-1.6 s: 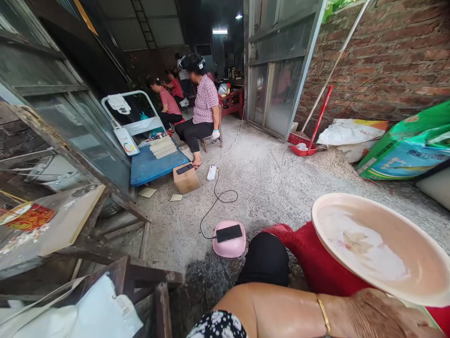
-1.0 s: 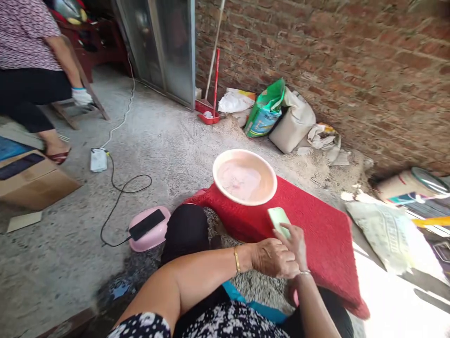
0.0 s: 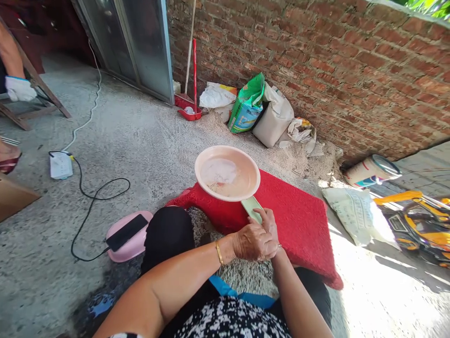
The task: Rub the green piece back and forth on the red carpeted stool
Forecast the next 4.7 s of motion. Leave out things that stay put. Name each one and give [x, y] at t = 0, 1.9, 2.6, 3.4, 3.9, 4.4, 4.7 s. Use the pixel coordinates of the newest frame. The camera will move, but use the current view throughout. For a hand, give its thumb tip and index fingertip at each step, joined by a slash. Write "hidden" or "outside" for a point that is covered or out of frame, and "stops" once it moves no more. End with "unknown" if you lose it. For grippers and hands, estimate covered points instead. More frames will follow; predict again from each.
light green scrub brush: [253, 209] hidden [289, 230] [292, 234] [339, 260] [295, 227] [328, 245]

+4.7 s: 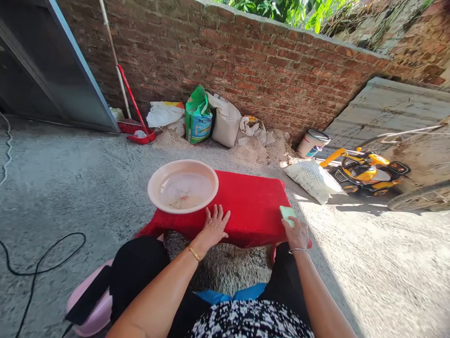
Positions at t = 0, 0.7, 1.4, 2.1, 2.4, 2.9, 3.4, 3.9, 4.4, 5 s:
light green scrub brush: [288, 216] [274, 208] [250, 199] [229, 198] [255, 197] [235, 195] [272, 197] [228, 192] [282, 198] [229, 186]
right hand: [280, 219]/[285, 216] [269, 213]/[273, 210] [248, 206]/[250, 201] [227, 206]/[229, 199] [253, 203]/[257, 199] [234, 201]/[237, 197] [269, 201]/[274, 199] [226, 199]/[229, 194] [278, 201]/[283, 200] [228, 192]/[231, 188]

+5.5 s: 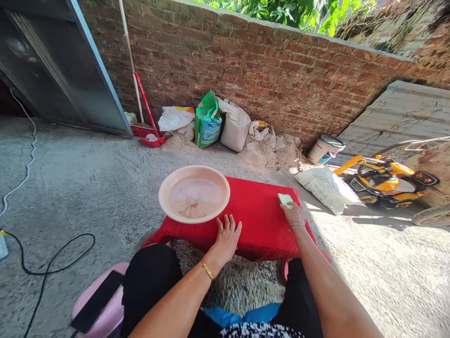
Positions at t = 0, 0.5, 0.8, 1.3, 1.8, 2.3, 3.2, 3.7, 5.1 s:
light green scrub brush: [285, 201] [247, 192] [288, 200] [286, 200] [260, 190] [236, 189] [253, 188] stops
right hand: [282, 204]/[287, 203] [245, 197]/[249, 193] [282, 204]/[288, 202] [281, 204]/[287, 201] [258, 195]/[263, 189] [234, 196]/[237, 191] [249, 191]/[254, 190] stops

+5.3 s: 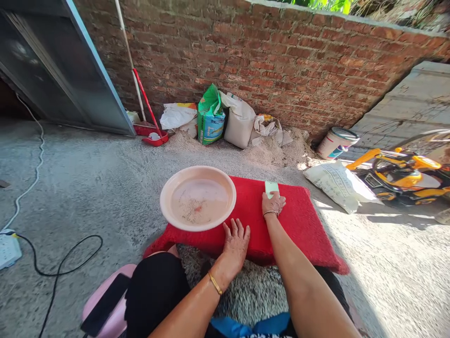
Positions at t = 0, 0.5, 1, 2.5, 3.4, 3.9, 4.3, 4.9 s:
light green scrub brush: [272, 190] [271, 189] [270, 189] [274, 188] [269, 189] [259, 187] [247, 193] [297, 202]

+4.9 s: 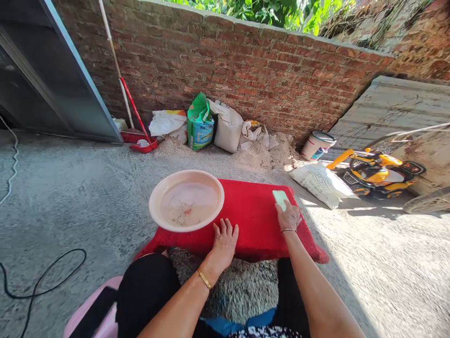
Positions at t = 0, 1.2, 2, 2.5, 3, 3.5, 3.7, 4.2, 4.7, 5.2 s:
light green scrub brush: [281, 200] [288, 220] [285, 219] [262, 218] [243, 230] [311, 233] [270, 224] [304, 230] [229, 237] [299, 223]
left hand: [233, 245]/[236, 226] [231, 249]/[230, 224] [238, 247]/[237, 235] [248, 242]/[246, 241] [233, 226]/[234, 222] [236, 227]/[237, 223] [235, 227]/[236, 224] [238, 228]/[238, 226] [224, 226]/[227, 221] [225, 227]/[228, 222]
right hand: [277, 204]/[283, 202] [283, 224]/[289, 220] [280, 224]/[285, 220] [262, 227]/[265, 220] [243, 241]/[246, 230] [303, 235]/[309, 233] [270, 236]/[273, 229] [299, 236]/[304, 232] [223, 243]/[225, 231] [293, 226]/[299, 224]

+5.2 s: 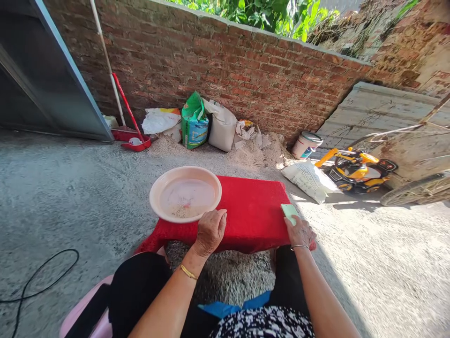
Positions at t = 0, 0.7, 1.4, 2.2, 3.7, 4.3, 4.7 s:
light green scrub brush: [290, 214] [271, 203] [233, 204] [230, 203] [278, 192] [223, 189] [286, 192]
left hand: [224, 216]/[226, 212] [234, 222]/[235, 220] [242, 229]/[243, 227] [243, 232]/[243, 233] [227, 225]/[226, 212] stops
right hand: [284, 217]/[290, 215] [268, 209]/[273, 206] [237, 212]/[237, 206] [233, 211]/[234, 204] [273, 196]/[277, 193] [221, 196]/[223, 190] [279, 193]/[284, 192]

